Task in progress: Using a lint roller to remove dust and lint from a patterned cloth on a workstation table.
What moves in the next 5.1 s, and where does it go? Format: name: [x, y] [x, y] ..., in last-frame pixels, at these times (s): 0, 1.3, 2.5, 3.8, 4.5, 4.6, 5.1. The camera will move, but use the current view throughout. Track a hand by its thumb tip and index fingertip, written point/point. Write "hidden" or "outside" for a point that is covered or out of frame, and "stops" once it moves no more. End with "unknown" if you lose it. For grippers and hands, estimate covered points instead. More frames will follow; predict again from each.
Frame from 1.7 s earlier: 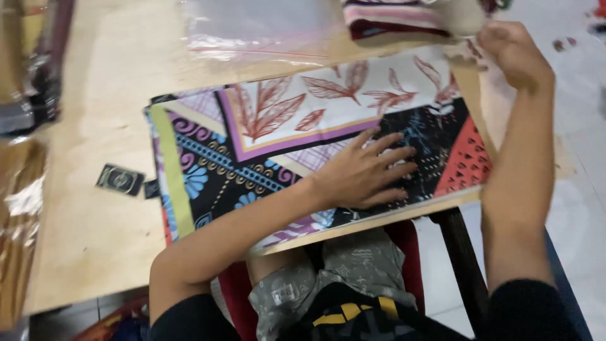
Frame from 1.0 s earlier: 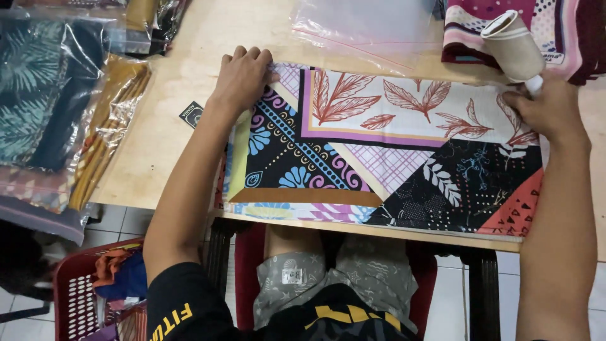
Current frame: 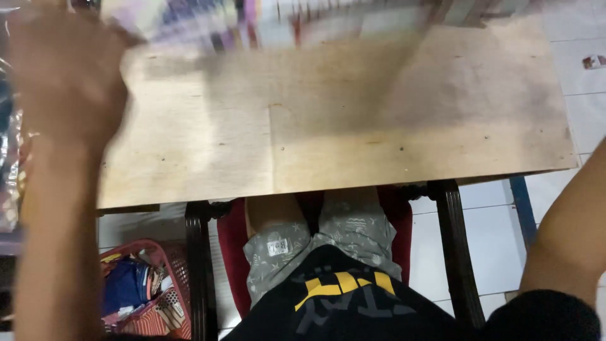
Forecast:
colorful patterned folded cloth: [312, 17] [326, 94] stops
lint roller with white handle: hidden [551, 120] [413, 120] [410, 129] [416, 131] [460, 130] [338, 158]
left hand: [160, 61]/[156, 64] [219, 171]/[205, 136] [233, 139]/[213, 95] [303, 144]/[299, 102] [269, 133]/[252, 96] [270, 134]/[252, 96] [279, 149]/[251, 96]

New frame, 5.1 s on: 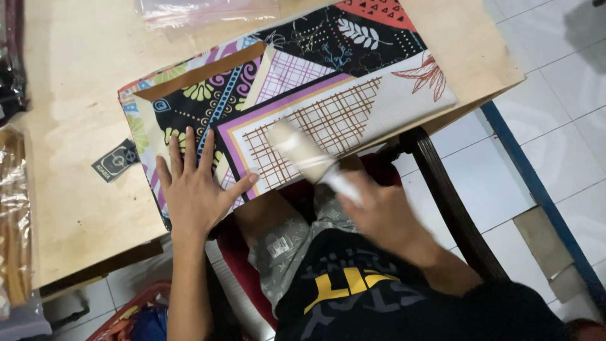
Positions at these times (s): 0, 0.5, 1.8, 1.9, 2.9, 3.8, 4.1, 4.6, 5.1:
lint roller with white handle: [314, 163] [310, 163] [458, 89] [393, 88] [345, 58] [301, 54] [373, 9] [344, 38] [433, 8]
left hand: [254, 174]/[209, 131] [258, 181]/[209, 130] [259, 181]/[209, 129] [258, 180]/[209, 130] [221, 124]/[188, 101] [208, 94]/[172, 68] stops
right hand: [343, 195]/[345, 178] [334, 200]/[340, 187] [464, 128]/[481, 132] [410, 133]/[428, 120] [363, 96]/[383, 81] [323, 76]/[342, 77] [381, 41]/[400, 42] [363, 66]/[384, 65] [434, 36]/[455, 43]

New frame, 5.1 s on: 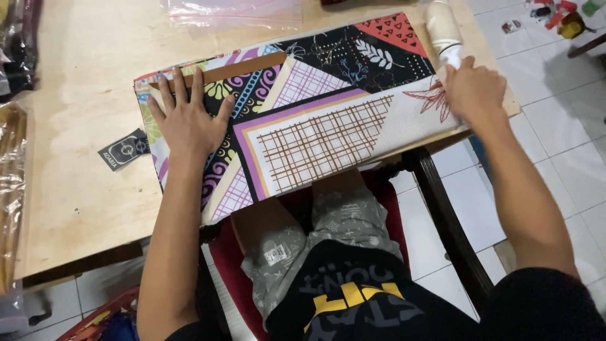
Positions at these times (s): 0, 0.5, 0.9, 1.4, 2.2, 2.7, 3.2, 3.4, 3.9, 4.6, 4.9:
lint roller with white handle: [446, 40] [442, 60] [381, 97] [434, 78] [405, 117] [467, 110] [472, 119] [474, 123] [439, 126] [436, 129] [432, 130]
left hand: [232, 94]/[195, 66] [232, 94]/[196, 65] [233, 93]/[196, 65] [233, 95]/[197, 65] [234, 94]/[197, 66] [235, 93]/[198, 65] [234, 93]/[196, 65] [266, 100]/[253, 90] [463, 160]/[451, 172] [451, 161]/[448, 169] [454, 165]/[447, 177]
right hand: [446, 65]/[463, 74] [443, 88]/[463, 94] [396, 128]/[416, 126] [437, 116]/[458, 119] [423, 152]/[439, 152] [470, 144]/[482, 156] [477, 152]/[489, 166] [482, 157]/[490, 169] [444, 182]/[456, 170] [471, 82]/[468, 57] [434, 85]/[423, 65]

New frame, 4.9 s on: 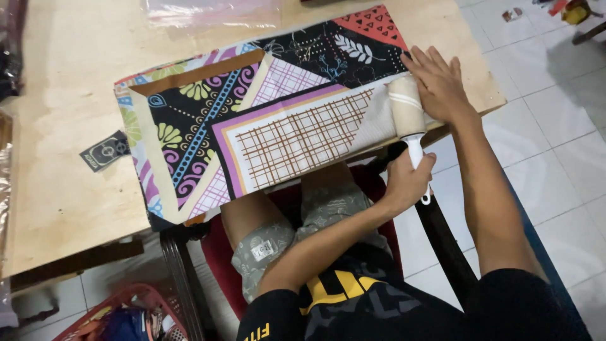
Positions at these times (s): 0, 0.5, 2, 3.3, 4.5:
lint roller with white handle: [409, 121] [386, 123] [231, 181] [226, 141] [160, 109]
left hand: [431, 156]/[426, 168] [414, 154]/[414, 165] [264, 212]/[264, 218] [251, 181]/[244, 195] [178, 142]/[177, 156]

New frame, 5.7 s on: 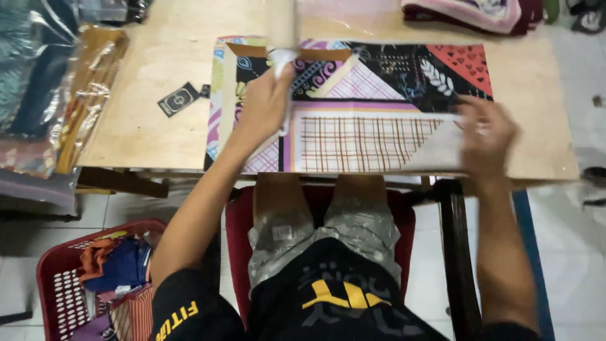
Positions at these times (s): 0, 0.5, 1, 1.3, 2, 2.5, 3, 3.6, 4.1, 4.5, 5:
lint roller with white handle: [282, 38] [342, 41] [325, 63] [436, 60] [333, 99] [511, 89] [368, 120] [520, 113] [432, 129] [525, 133] [433, 126]
left hand: [288, 67]/[288, 94] [317, 88]/[314, 87] [262, 59]/[255, 31] [260, 57]/[254, 31] [259, 63]/[260, 39] [258, 60]/[259, 37] [271, 89]/[274, 57] stops
right hand: [470, 108]/[460, 99] [340, 80]/[337, 77] [335, 108]/[346, 96] [434, 89]/[445, 89] [340, 128]/[359, 129] [504, 108]/[516, 125] [377, 151]/[395, 154] [506, 146]/[519, 163] [432, 160]/[447, 168] [517, 161]/[530, 178] [439, 157]/[451, 167]

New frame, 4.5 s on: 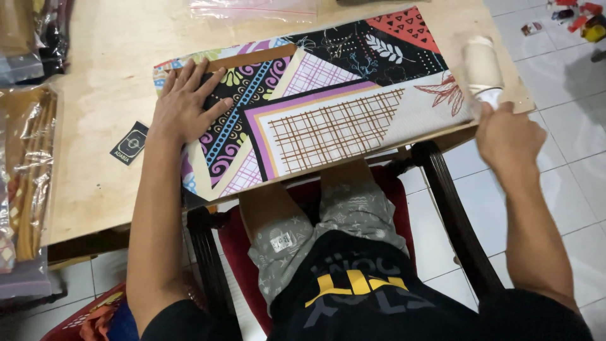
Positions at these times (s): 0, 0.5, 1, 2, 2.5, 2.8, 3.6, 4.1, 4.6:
lint roller with white handle: [484, 76] [399, 93] [414, 86] [363, 123] [433, 88] [452, 92] [501, 100] [481, 108] [403, 143]
right hand: [484, 104]/[499, 117] [413, 121]/[427, 128] [430, 118]/[449, 126] [386, 147]/[404, 148] [441, 118]/[459, 130] [461, 117]/[473, 132] [501, 127]/[516, 146] [485, 136]/[500, 152] [424, 172]/[438, 179]

